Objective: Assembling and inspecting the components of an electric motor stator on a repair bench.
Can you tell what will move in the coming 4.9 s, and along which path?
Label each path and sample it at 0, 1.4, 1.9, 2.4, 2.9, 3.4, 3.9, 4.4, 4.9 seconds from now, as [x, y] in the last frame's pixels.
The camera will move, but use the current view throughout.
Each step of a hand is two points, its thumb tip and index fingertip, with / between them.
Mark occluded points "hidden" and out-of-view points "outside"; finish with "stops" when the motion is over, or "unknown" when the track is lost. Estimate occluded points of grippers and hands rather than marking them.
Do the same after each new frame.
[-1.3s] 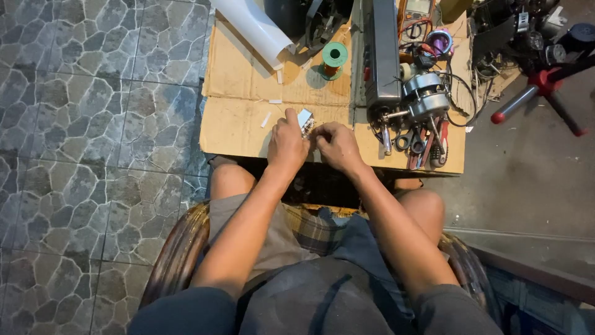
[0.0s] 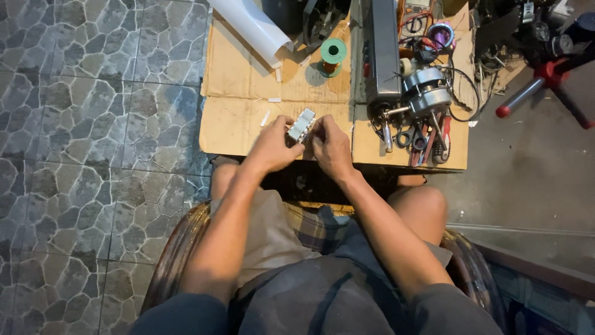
left hand: [304, 147]/[292, 123] [297, 129]/[303, 126] [295, 127]/[302, 126] [292, 127]/[299, 123] [294, 125]/[297, 121] [292, 126]/[294, 124] [294, 129]/[293, 128] [290, 129]/[291, 129] [288, 131]/[287, 130]
right hand: [316, 137]/[316, 130] [308, 135]/[316, 130] [327, 129]/[324, 123] [320, 141]/[322, 136] [313, 139]/[313, 137] [313, 147]/[311, 142] [318, 150]/[315, 147] [327, 127]/[325, 132] [285, 83]/[278, 90]

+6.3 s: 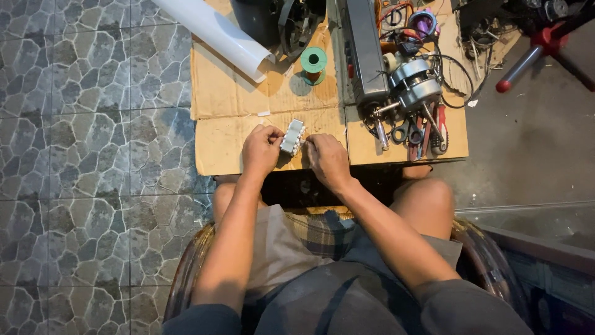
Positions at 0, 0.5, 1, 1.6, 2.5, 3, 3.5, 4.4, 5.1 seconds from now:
right hand: [308, 144]/[308, 141] [308, 145]/[307, 142] [309, 146]/[307, 146] [308, 152]/[307, 150] [306, 154]/[302, 148] [304, 153]/[301, 148] [296, 162]/[302, 119] [294, 161]/[297, 118] [295, 161]/[297, 116]

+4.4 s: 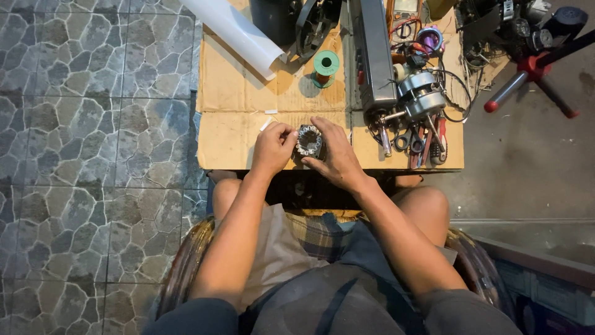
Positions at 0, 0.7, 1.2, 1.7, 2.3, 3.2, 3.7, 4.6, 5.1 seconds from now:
right hand: [302, 161]/[310, 119] [303, 161]/[310, 117] [303, 161]/[310, 117] [303, 160]/[309, 118] [302, 160]/[308, 118] [302, 160]/[307, 118] [299, 159]/[303, 111] [294, 127]/[308, 95] [294, 123]/[307, 94]

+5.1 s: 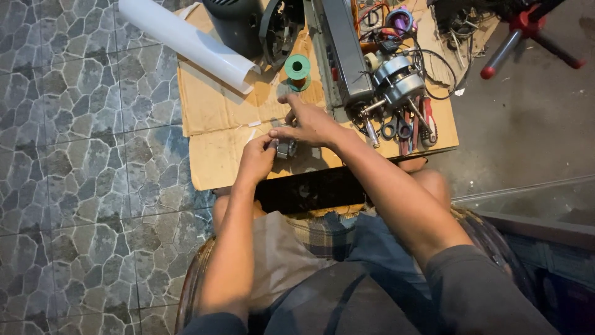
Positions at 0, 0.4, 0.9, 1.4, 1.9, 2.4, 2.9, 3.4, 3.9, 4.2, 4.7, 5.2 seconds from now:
grey motor stator with white slot liners: [285, 146] [288, 137] [293, 133] [293, 134] [293, 135] [292, 135] [294, 134] [295, 135] [293, 142] [287, 150] [293, 143] [294, 136]
small white insulation strip: [254, 124] [254, 124] [254, 124] [254, 124] [254, 124] [254, 124] [254, 124] [254, 124] [254, 124] [256, 116] [259, 99] [306, 143]
left hand: [275, 141]/[282, 141] [279, 136]/[285, 137] [283, 138]/[287, 139] [284, 139]/[287, 143] [283, 140]/[285, 143] [280, 140]/[283, 142] [281, 146]/[286, 141] [306, 151]/[287, 149] [303, 150]/[288, 154] [297, 150]/[288, 153] [302, 152]/[287, 152] [303, 150]/[288, 152]
right hand: [273, 133]/[282, 101] [287, 124]/[285, 102] [308, 140]/[297, 113] [312, 145]/[306, 138] [313, 145]/[309, 142] [313, 147]/[309, 145] [313, 147]/[307, 145] [318, 152]/[310, 150] [278, 111]/[273, 107] [264, 133]/[261, 128] [262, 107]/[258, 97] [311, 145]/[308, 141]

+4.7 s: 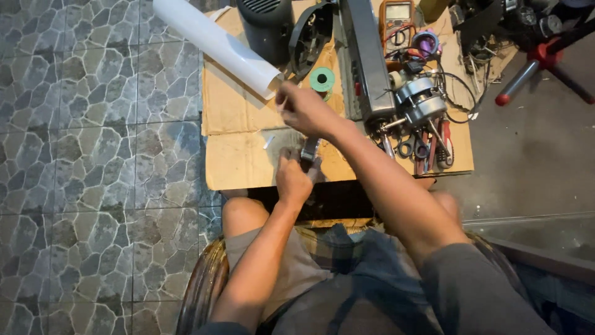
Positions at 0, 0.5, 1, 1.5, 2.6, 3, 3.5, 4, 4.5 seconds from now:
small white insulation strip: [282, 105] [323, 152] hidden hidden hidden hidden hidden hidden hidden
right hand: [285, 114]/[281, 103] [328, 155]/[325, 150] [328, 156]/[325, 153] [325, 156]/[323, 151] [326, 164]/[322, 157] [330, 162]/[323, 151] [329, 167]/[323, 157] [334, 163]/[328, 151] [331, 158]/[329, 156]

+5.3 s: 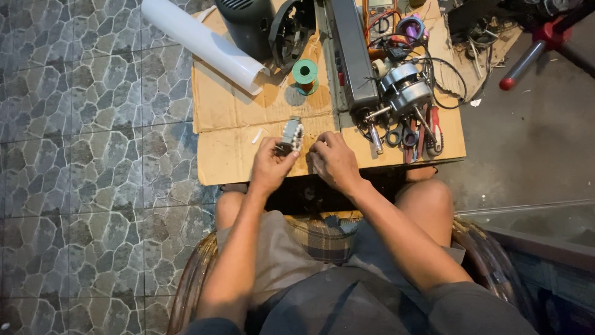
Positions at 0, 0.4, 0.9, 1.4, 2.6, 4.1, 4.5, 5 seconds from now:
grey motor stator with white slot liners: [291, 136] [281, 137] stops
left hand: [296, 153]/[287, 144] [280, 148]/[276, 142] [280, 150]/[273, 141] [288, 159]/[268, 140] [287, 156]/[270, 139] [286, 156]/[268, 138] [286, 156]/[268, 137] [288, 155]/[271, 144]
right hand: [313, 153]/[315, 153] [305, 159]/[304, 156] [299, 160]/[298, 157] [303, 163]/[300, 158] [301, 165]/[297, 157] [301, 167]/[294, 152] [300, 166]/[293, 147] [305, 165]/[296, 146]

